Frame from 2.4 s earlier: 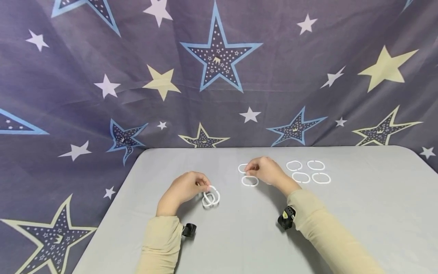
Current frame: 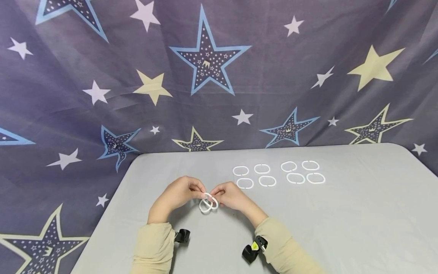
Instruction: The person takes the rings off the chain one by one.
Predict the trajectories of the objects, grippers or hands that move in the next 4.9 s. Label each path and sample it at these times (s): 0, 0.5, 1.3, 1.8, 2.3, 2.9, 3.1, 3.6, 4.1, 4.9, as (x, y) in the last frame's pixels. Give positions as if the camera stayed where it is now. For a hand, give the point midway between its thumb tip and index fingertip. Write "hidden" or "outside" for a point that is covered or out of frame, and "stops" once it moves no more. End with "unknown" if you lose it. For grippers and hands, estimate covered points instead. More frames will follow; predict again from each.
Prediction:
white plastic C-ring: (206, 205) (207, 206) (207, 205) (207, 204) (207, 203) (208, 199) (208, 198) (208, 197) (209, 196) (209, 192)

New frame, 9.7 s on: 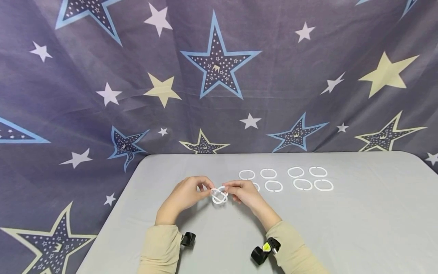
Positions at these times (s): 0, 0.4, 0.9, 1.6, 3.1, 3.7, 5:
white plastic C-ring: (220, 195) (220, 195) (218, 195) (219, 196) (222, 189) (224, 185) (225, 185)

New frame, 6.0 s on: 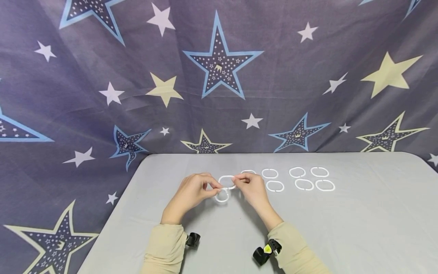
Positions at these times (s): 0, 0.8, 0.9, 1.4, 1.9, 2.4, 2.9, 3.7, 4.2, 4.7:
white plastic C-ring: (221, 196) (221, 195) (221, 195) (221, 195) (219, 195) (215, 192) (215, 190) (218, 187) (223, 188) (228, 188)
white plastic C-ring: (227, 183) (234, 178) (236, 177) (238, 176) (241, 175) (237, 176) (232, 175) stops
left hand: (217, 189) (217, 190) (217, 189) (217, 190) (214, 189) (210, 184) (207, 182) (208, 181) (214, 183) (217, 183)
right hand: (229, 178) (236, 175) (237, 174) (240, 173) (242, 172) (240, 174) (234, 172) (235, 172) (235, 170) (239, 171)

